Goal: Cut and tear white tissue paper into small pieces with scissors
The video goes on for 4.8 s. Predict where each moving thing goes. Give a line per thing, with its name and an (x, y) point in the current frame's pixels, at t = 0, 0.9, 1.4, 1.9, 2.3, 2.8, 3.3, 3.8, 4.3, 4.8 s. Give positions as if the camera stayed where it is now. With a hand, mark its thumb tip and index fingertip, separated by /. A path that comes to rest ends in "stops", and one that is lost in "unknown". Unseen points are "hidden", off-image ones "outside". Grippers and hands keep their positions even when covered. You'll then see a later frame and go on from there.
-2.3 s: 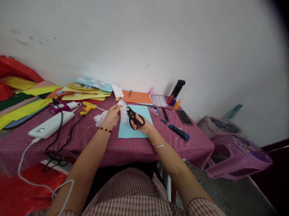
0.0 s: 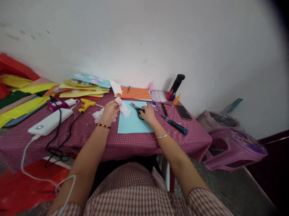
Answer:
black-handled scissors: (138, 110) (136, 105) (138, 109) (139, 108) (141, 107) (118, 104) (115, 102) (113, 102) (116, 105) (111, 103)
narrow white tissue strip: (123, 107) (136, 113) (124, 109) (114, 111) (104, 113) (102, 110) (101, 109) (97, 113) (96, 108) (98, 111)
left hand: (119, 105)/(118, 102) (136, 115)/(136, 109) (125, 104)/(123, 106) unknown
right hand: (141, 112)/(141, 108) (136, 111)/(137, 111) (141, 112)/(140, 109) (143, 115)/(144, 109) (146, 112)/(141, 110) (125, 107)/(118, 110) (120, 105)/(116, 109) (119, 106)/(115, 110) (123, 109)/(117, 115) (119, 107)/(113, 114)

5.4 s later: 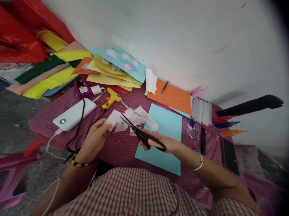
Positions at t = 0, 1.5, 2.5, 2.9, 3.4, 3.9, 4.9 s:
black-handled scissors: (140, 133) (170, 123) stops
narrow white tissue strip: (113, 120) (121, 117) (135, 126) (135, 125) hidden hidden hidden
left hand: (114, 125)/(112, 125) (121, 120)/(119, 116) (134, 126)/(131, 129) (132, 125)/(131, 129) (119, 132)/(119, 128) (125, 138)/(125, 141) (127, 137)/(131, 137)
right hand: (148, 143)/(137, 137) (172, 133)/(174, 123) (137, 127)/(139, 123) (138, 126)/(138, 128) (140, 124)/(138, 114) (138, 129)/(133, 127) (132, 134)/(134, 137)

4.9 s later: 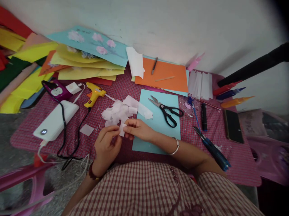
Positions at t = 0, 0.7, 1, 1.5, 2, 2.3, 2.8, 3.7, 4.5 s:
left hand: (117, 134)/(120, 133) (120, 132)/(122, 130) (123, 132)/(124, 131) (109, 128)/(111, 130) (104, 119)/(106, 112) (118, 118)/(122, 117) (110, 113)/(109, 111) (119, 120)/(123, 121) (119, 129)/(117, 133)
right hand: (121, 130)/(125, 132) (125, 130)/(125, 132) (125, 129)/(126, 133) (127, 130)/(129, 133) (123, 134)/(122, 135) (123, 135)/(122, 137) (122, 135)/(121, 136) (127, 115)/(123, 126) (126, 123)/(127, 118)

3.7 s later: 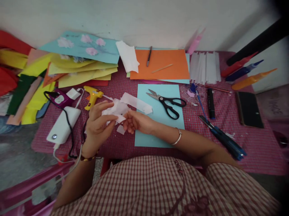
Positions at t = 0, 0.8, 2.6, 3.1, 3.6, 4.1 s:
left hand: (115, 119)/(118, 119) (117, 127)/(116, 131) (120, 132)/(120, 136) (101, 122)/(98, 115) (147, 112)/(146, 107) (144, 112)/(143, 113)
right hand: (124, 113)/(121, 123) (124, 120)/(124, 116) (126, 122)/(125, 124) (123, 130)/(115, 121) (121, 133)/(117, 132) (121, 133)/(118, 133)

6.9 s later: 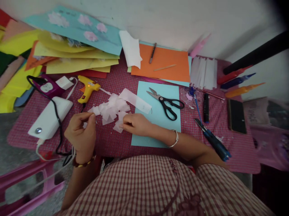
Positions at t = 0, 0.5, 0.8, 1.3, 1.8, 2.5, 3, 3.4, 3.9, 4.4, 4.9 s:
wide white tissue strip: (135, 101) (135, 101) (144, 103) (121, 112) (127, 118) (158, 121) (158, 122) (155, 121) (157, 118) (162, 116) (151, 121)
small white tissue square: (84, 126) (84, 126) (84, 126) (83, 126) (83, 126) (84, 127) (84, 127) (86, 128) (83, 113) hidden hidden
right hand: (119, 126)/(126, 128) (121, 127)/(122, 128) (121, 128)/(121, 128) (128, 133)/(115, 122) (126, 116)/(125, 112) (159, 113)/(159, 108) (159, 115)/(159, 112) (155, 118)/(157, 114) (159, 114)/(158, 111) (171, 113)/(166, 107) (167, 119)/(165, 117)

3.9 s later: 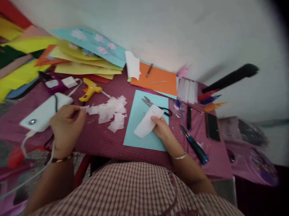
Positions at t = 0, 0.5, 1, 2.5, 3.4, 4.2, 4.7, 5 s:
wide white tissue strip: (149, 121) (150, 118) (141, 120) (139, 118) (140, 110) (138, 110) (145, 115) (147, 115)
left hand: (82, 110)/(84, 110) (146, 129)/(144, 122) (135, 119)/(131, 119) (132, 115)/(129, 108) (130, 101)/(143, 108) (146, 114)/(143, 115) (148, 119)/(146, 120) (150, 117)/(147, 121)
right hand: (151, 118)/(150, 115) (160, 116)/(157, 112) (157, 120)/(156, 120) (160, 121)/(160, 124) (160, 118)/(156, 120) (156, 123)/(153, 124) (154, 119)/(152, 124) (153, 120)/(153, 124)

